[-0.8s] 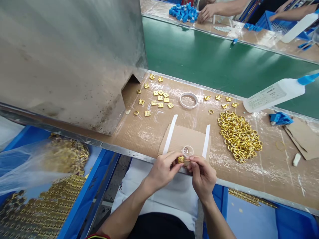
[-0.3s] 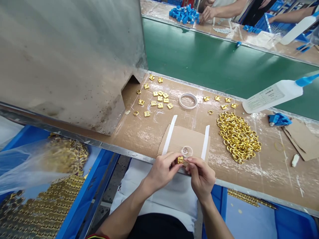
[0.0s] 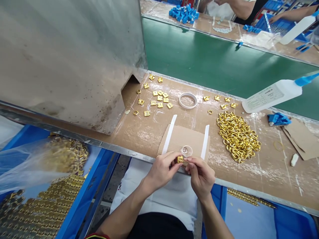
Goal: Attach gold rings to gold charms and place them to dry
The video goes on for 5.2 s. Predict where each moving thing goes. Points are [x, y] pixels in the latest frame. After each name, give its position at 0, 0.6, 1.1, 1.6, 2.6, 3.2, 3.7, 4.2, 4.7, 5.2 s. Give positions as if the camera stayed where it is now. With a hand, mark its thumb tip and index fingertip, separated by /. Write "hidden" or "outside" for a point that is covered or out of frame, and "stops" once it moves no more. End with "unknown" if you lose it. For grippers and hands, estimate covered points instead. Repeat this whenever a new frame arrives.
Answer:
thin glue applicator stick: [186, 159] [187, 160] [187, 160] [186, 160] [187, 160] [192, 153] [190, 151] [193, 156] [186, 160] [186, 160]
right hand: [190, 162]/[186, 161] [191, 162]/[186, 162] [191, 163]/[186, 162] [191, 163]/[186, 163] [190, 162]/[186, 162] [199, 156]/[195, 155] [195, 153]/[189, 153] [201, 159]/[197, 158] [193, 163]/[188, 163] [192, 163]/[187, 162]

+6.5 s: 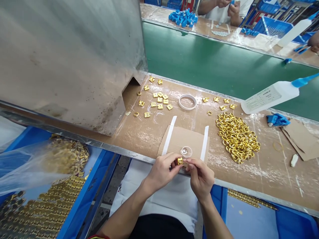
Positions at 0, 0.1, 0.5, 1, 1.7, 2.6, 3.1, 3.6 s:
square gold charm: [180, 161] [180, 161] [180, 160] [180, 161] [178, 167] outside [112, 230] [111, 196]
thin glue applicator stick: [186, 161] [186, 161] [186, 161] [186, 161] [189, 151] hidden hidden hidden
left hand: [180, 164]/[184, 160] [180, 163]/[184, 160] [180, 163]/[184, 160] [180, 163]/[184, 159] [180, 172]/[182, 164] outside/[167, 237] outside/[123, 213] [95, 208]/[114, 187]
right hand: [190, 163]/[185, 163] [190, 163]/[185, 163] [190, 163]/[185, 162] [190, 163]/[185, 162] [192, 154]/[190, 148] outside unknown

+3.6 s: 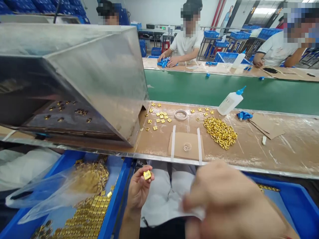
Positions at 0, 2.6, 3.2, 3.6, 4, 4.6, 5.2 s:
square gold charm: [147, 175] [70, 226] [152, 195] [184, 195] [173, 176] [171, 169] [181, 168]
gold ring: hidden hidden [166, 191] [198, 192] [180, 175] [174, 169] [184, 169]
left hand: [142, 178]/[147, 171] [59, 233]/[77, 217] [146, 205]/[154, 186] [183, 203]/[184, 186] [173, 181]/[175, 171] [174, 173]/[173, 166] [184, 174]/[181, 167]
right hand: [190, 196]/[186, 193] [48, 130]/[54, 125] [163, 192]/[165, 180] [199, 193]/[196, 184] [180, 176]/[180, 172] [176, 169]/[174, 170] [184, 169]/[181, 168]

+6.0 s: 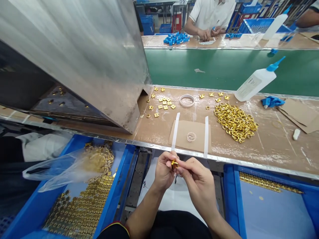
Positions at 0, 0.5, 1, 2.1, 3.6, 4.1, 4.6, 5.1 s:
square gold charm: [173, 164] [167, 167] [163, 169] [162, 169] [163, 167] [161, 186] [162, 192] [163, 188]
gold ring: [175, 165] [170, 168] [166, 169] [165, 168] [165, 166] [164, 187] [166, 194] [166, 190]
left hand: [169, 164]/[175, 160] [165, 170]/[169, 171] [160, 167]/[166, 173] [159, 165]/[164, 174] [164, 157]/[165, 167] [160, 183]/[162, 191] [160, 191]/[164, 196] [160, 184]/[165, 194]
right hand: [178, 166]/[173, 163] [173, 168]/[168, 168] [168, 168]/[164, 171] [169, 169]/[163, 173] [169, 166]/[164, 166] [169, 184]/[165, 190] [169, 192]/[165, 198] [171, 189]/[165, 191]

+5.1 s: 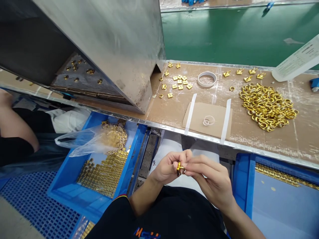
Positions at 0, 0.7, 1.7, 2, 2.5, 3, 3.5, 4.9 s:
square gold charm: [179, 167] [179, 156] [179, 157] [180, 160] [179, 161] [178, 156] [180, 156] [188, 173]
gold ring: [182, 169] [183, 156] [184, 158] [184, 160] [183, 162] [182, 157] [184, 156] [187, 167]
left hand: [177, 163]/[179, 172] [177, 147]/[181, 161] [179, 150]/[183, 162] [182, 152]/[185, 163] [180, 154]/[180, 165] [180, 150]/[178, 161] [180, 150]/[182, 162] [191, 173]/[189, 171]
right hand: [187, 169]/[181, 170] [186, 160]/[183, 161] [187, 156]/[183, 156] [187, 156]/[183, 162] [185, 159]/[182, 165] [186, 159]/[184, 160] [186, 157]/[182, 153] [186, 170]/[185, 171]

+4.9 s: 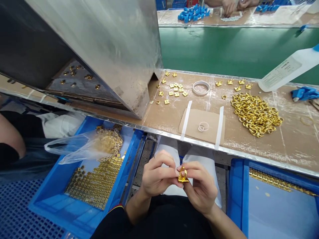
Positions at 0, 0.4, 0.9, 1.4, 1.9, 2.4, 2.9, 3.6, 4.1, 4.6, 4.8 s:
square gold charm: [183, 179] [188, 185] [188, 180] [194, 176] [191, 169] [190, 165] [189, 169] [188, 168] [189, 158] [193, 158] [192, 159]
gold ring: [183, 173] [189, 178] [190, 175] [189, 172] [187, 169] [187, 167] [187, 171] [186, 170] [188, 162] [191, 162] [192, 164]
left hand: [186, 179]/[185, 177] [187, 188]/[189, 185] [191, 186]/[193, 171] [189, 181]/[196, 167] [190, 181]/[190, 173] [194, 181]/[190, 173] [194, 182]/[193, 177] [189, 176]/[190, 177] [192, 170]/[192, 169] [196, 172]/[193, 157] [200, 175]/[195, 155]
right hand: [182, 175]/[180, 176] [184, 181]/[183, 183] [187, 176]/[188, 180] [194, 173]/[188, 176] [191, 168]/[186, 174] [192, 170]/[189, 165] [191, 174]/[190, 170] [189, 172]/[185, 173] [191, 164]/[187, 161] [196, 159]/[191, 157] [197, 159]/[191, 158]

